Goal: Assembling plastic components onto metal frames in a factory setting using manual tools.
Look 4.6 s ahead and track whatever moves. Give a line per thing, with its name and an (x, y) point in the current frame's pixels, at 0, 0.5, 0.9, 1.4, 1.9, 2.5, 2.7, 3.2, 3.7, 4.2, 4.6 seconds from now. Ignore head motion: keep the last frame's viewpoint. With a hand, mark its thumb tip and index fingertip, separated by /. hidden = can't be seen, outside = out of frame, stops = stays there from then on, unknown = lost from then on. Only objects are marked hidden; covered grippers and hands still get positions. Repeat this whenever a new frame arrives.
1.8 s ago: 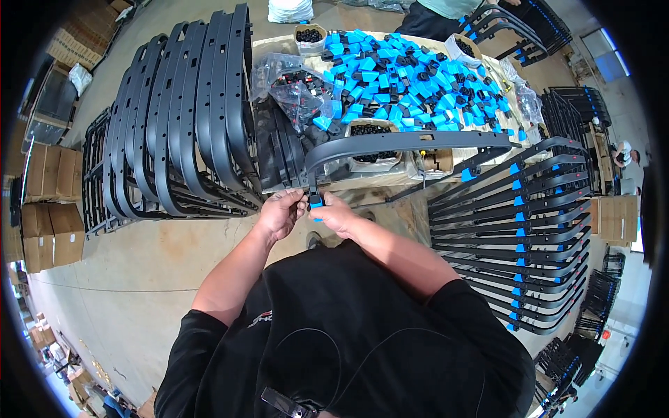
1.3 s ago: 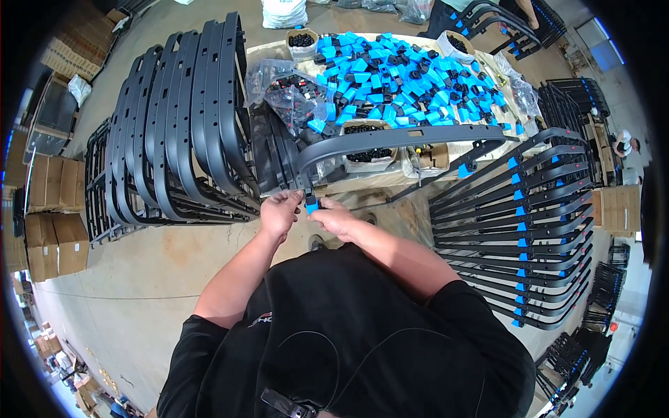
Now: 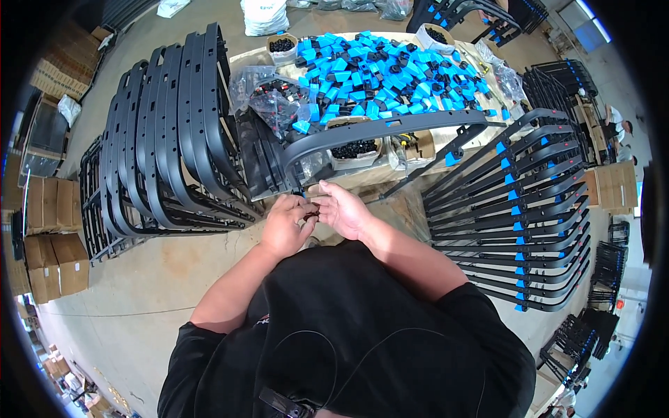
silver ratchet wrench: hidden hidden hidden hidden hidden hidden hidden hidden hidden (421, 193) (379, 190)
yellow and black T-handle wrench: hidden hidden hidden hidden hidden hidden hidden hidden hidden (396, 177) (366, 192)
left hand: (314, 221)/(314, 211) (308, 213)/(304, 206) (297, 203)/(292, 202) (297, 198)/(289, 202) (296, 197)/(289, 203) (295, 197)/(288, 204) (295, 197)/(288, 204) (294, 197)/(288, 204) (293, 197)/(287, 201) (363, 195)/(356, 182) (371, 199)/(361, 181)
right hand: (324, 182)/(311, 192) (316, 203)/(310, 206) (310, 198)/(307, 197) (306, 191)/(305, 191) (305, 183)/(306, 193) (303, 184)/(303, 192) (302, 183)/(304, 191) (320, 171)/(324, 179) (396, 146)/(400, 144) (417, 193)/(400, 182) (385, 206)/(371, 187)

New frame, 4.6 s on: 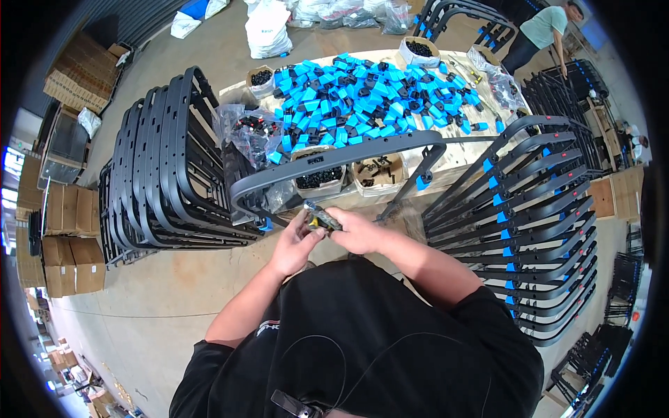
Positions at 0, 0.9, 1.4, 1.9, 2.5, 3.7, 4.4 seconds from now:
silver ratchet wrench: (328, 219) (331, 253) (337, 258) (284, 221) (281, 223) (278, 253) (275, 242)
yellow and black T-handle wrench: (315, 222) (240, 229) (246, 223) (251, 226) (247, 227) stops
left hand: (316, 230)/(314, 211) (245, 217)/(244, 220) (250, 220)/(248, 215) (247, 217)/(251, 218) (248, 219)/(251, 220) (253, 220)/(251, 224) (253, 217)/(252, 222)
right hand: (332, 235)/(321, 216) (321, 258)/(325, 256) (329, 262)/(334, 263) (283, 231)/(289, 221) (281, 233)/(290, 226) (269, 240)/(272, 241) (265, 238)/(268, 242)

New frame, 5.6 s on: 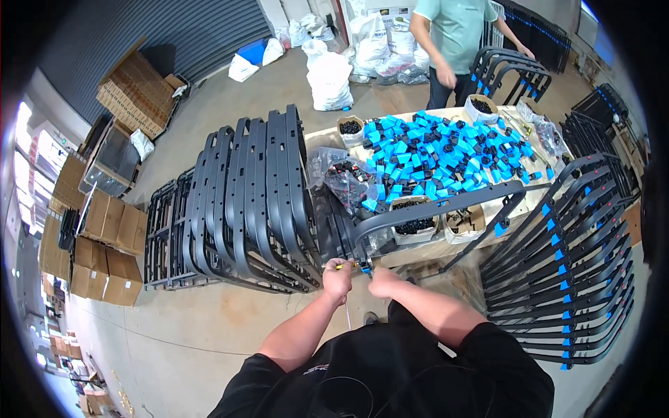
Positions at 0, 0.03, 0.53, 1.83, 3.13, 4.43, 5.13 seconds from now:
silver ratchet wrench: (377, 286) (376, 287) (378, 292) (375, 287) (441, 286) (481, 249) (491, 249)
yellow and black T-handle wrench: (342, 270) (340, 271) (340, 272) (339, 277) (347, 286) (506, 225) (498, 225)
left hand: (351, 260)/(348, 265) (350, 260)/(347, 265) (350, 260)/(346, 264) (357, 289)/(351, 288) (354, 291)/(352, 289) (490, 237)/(479, 231) (495, 247)/(491, 248)
right hand: (371, 283)/(376, 280) (370, 286)/(376, 284) (366, 287)/(374, 283) (366, 299)/(378, 283) (435, 289)/(436, 282) (509, 222)/(505, 225) (506, 215)/(497, 224)

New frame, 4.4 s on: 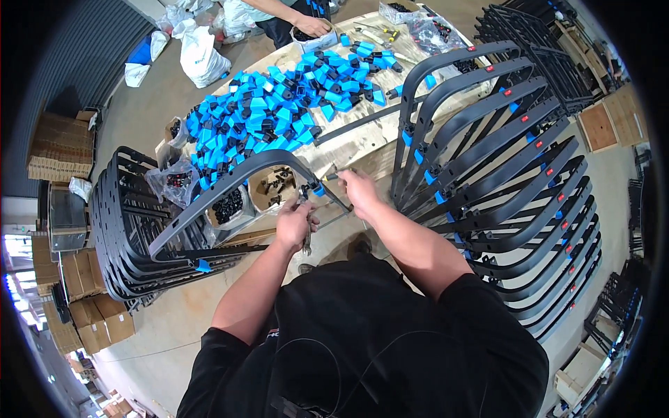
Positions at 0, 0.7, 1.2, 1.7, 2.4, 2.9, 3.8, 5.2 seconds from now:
silver ratchet wrench: (305, 217) (320, 213) (323, 216) (320, 215) (318, 212) (306, 201) (325, 213) (301, 213)
left hand: (310, 202)/(304, 194) (323, 211)/(322, 211) (325, 206)/(324, 206) (330, 212)/(326, 213) (329, 209)/(323, 210) (322, 195)/(326, 199) (335, 210)/(328, 216) (310, 210)/(305, 207)
right hand: (342, 174)/(340, 177) (339, 164)/(341, 174) (337, 163)/(338, 181) (332, 171)/(342, 178) (329, 172)/(345, 177) (328, 172)/(345, 177) (328, 173)/(347, 174) (332, 182)/(340, 158)

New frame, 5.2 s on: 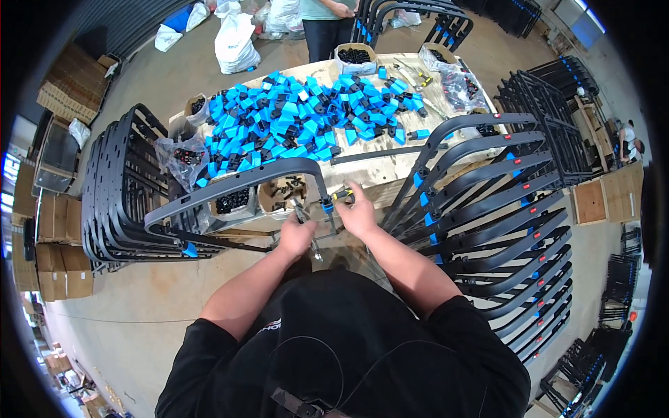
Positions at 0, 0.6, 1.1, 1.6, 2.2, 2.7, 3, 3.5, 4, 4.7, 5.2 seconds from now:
dark gray U-shaped metal frame: (230, 185) (230, 185) (230, 185) (234, 192) (246, 198) (237, 203) (233, 203) (248, 202) (245, 201) (231, 193) (221, 190)
blue and black plastic lever: (327, 206) (327, 206) (327, 206) (327, 206) (328, 202) (317, 217) (314, 213) (334, 208) (329, 203) stops
silver ratchet wrench: (306, 225) (220, 217) (235, 221) (235, 221) (235, 221) (235, 221) (235, 221) (235, 221) (235, 221) (239, 230) (224, 223)
yellow and black T-handle wrench: (344, 195) (379, 209) (242, 197) (226, 187) (226, 187) (226, 187) (226, 187) (226, 187) (226, 187) (226, 187) (220, 207)
left hand: (313, 224)/(308, 220) (231, 223)/(220, 214) (212, 285)/(215, 284) (201, 248)/(194, 243) (200, 249)/(199, 247) (199, 247)/(199, 252) (193, 247)/(194, 256) (206, 249)/(196, 240) (206, 248)/(200, 237) (204, 248)/(198, 241) (203, 241)/(196, 240)
right hand: (340, 203)/(352, 182) (360, 206)/(384, 197) (234, 210)/(239, 208) (313, 226)/(325, 224) (331, 213)/(348, 216) (321, 207)/(331, 213) (320, 208)/(333, 215) (331, 217)/(353, 202) (327, 207)/(340, 197) (239, 225)/(249, 234) (231, 232)/(234, 236)

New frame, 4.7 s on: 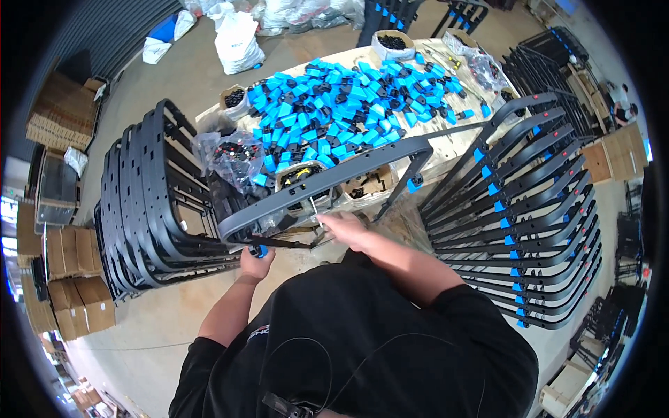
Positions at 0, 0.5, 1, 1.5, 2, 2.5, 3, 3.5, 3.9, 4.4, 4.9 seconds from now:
dark gray U-shaped metal frame: (324, 180) (312, 178) stops
silver ratchet wrench: (322, 222) (312, 215) (316, 241) (321, 263) (309, 252) (313, 272) (316, 281) (314, 281) (284, 260) (276, 257) (275, 255)
yellow and black T-handle wrench: (303, 178) (302, 199) (302, 228) (295, 252) (230, 278) (237, 258) (242, 253) (240, 255) (244, 258) (240, 257) (238, 258)
left hand: (274, 250)/(262, 244) (272, 242)/(258, 243) (280, 263)/(270, 259) (292, 264)/(291, 246) (231, 266)/(233, 266) (241, 249)/(242, 249) (244, 247)/(245, 246) (246, 250)/(245, 247) (243, 246)/(247, 250) stops
right hand: (319, 217)/(327, 225) (317, 225)/(319, 229) (316, 253)/(324, 247) (325, 276)/(325, 272) (309, 261)/(317, 256) (314, 280)/(323, 279) (317, 287)/(328, 288) (315, 289)/(326, 288) (287, 269)/(290, 258) (279, 269)/(283, 256) (280, 270)/(284, 259)

